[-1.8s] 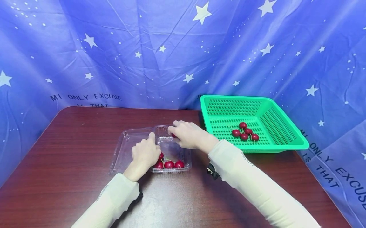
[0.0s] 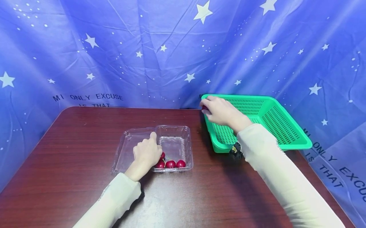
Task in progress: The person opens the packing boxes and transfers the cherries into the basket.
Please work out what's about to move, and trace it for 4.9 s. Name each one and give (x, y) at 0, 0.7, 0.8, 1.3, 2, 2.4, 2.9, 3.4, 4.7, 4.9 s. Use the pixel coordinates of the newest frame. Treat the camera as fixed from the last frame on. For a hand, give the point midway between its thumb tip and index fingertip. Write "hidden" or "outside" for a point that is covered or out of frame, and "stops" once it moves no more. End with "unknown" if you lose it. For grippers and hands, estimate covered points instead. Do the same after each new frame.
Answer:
red cherry: (204, 108) (220, 104) (223, 105) (241, 112) (246, 120) (244, 125) (243, 127) (243, 128) (241, 130) (241, 130)
right hand: (206, 110) (222, 106) (226, 107) (243, 113) (249, 124) (248, 127) (246, 129) (248, 128) (240, 117) (237, 115)

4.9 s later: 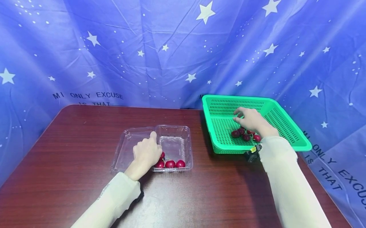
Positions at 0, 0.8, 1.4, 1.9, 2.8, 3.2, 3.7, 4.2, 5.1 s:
right hand: (238, 116) (211, 113) (188, 127) (178, 134) (168, 151) (167, 154) (169, 154) (166, 153) (167, 151)

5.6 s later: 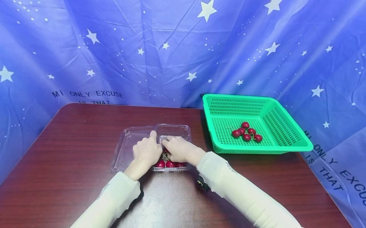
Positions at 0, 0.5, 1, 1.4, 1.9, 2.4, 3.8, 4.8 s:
red cherry: (166, 151) (168, 151) (170, 147) (172, 143) (175, 139) (179, 132) (214, 108) (239, 108)
right hand: (170, 151) (173, 151) (174, 150) (176, 146) (178, 141) (182, 134) (214, 110) (240, 110)

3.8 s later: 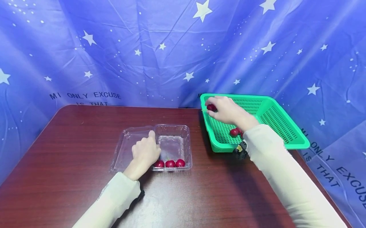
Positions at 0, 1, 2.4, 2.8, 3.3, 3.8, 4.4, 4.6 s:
red cherry: (212, 108) (237, 108) (251, 118) (249, 124) (248, 126) stops
right hand: (211, 109) (238, 109) (253, 122) (252, 125) (252, 126) (252, 124) (257, 121) (258, 119)

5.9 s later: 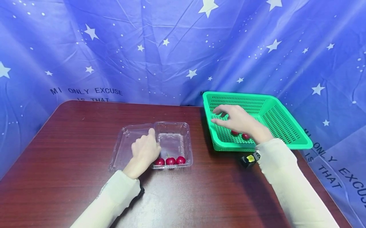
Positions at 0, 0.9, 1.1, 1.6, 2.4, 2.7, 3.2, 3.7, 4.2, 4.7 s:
right hand: (218, 118) (196, 129) (191, 135) (182, 149) (182, 159) (182, 161) (180, 159) (181, 162) (179, 160) (179, 158)

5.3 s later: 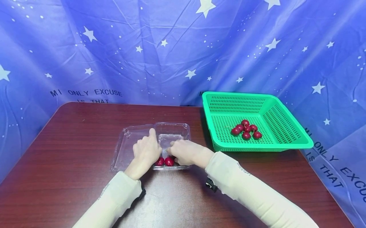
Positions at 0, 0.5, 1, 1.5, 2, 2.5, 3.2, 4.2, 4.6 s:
red cherry: (176, 158) (177, 154) (178, 147) (181, 133) (188, 124) (202, 116) (220, 106) (239, 112) (240, 114)
right hand: (178, 159) (181, 155) (182, 148) (183, 136) (189, 127) (199, 120) (218, 107) (240, 115) (241, 117)

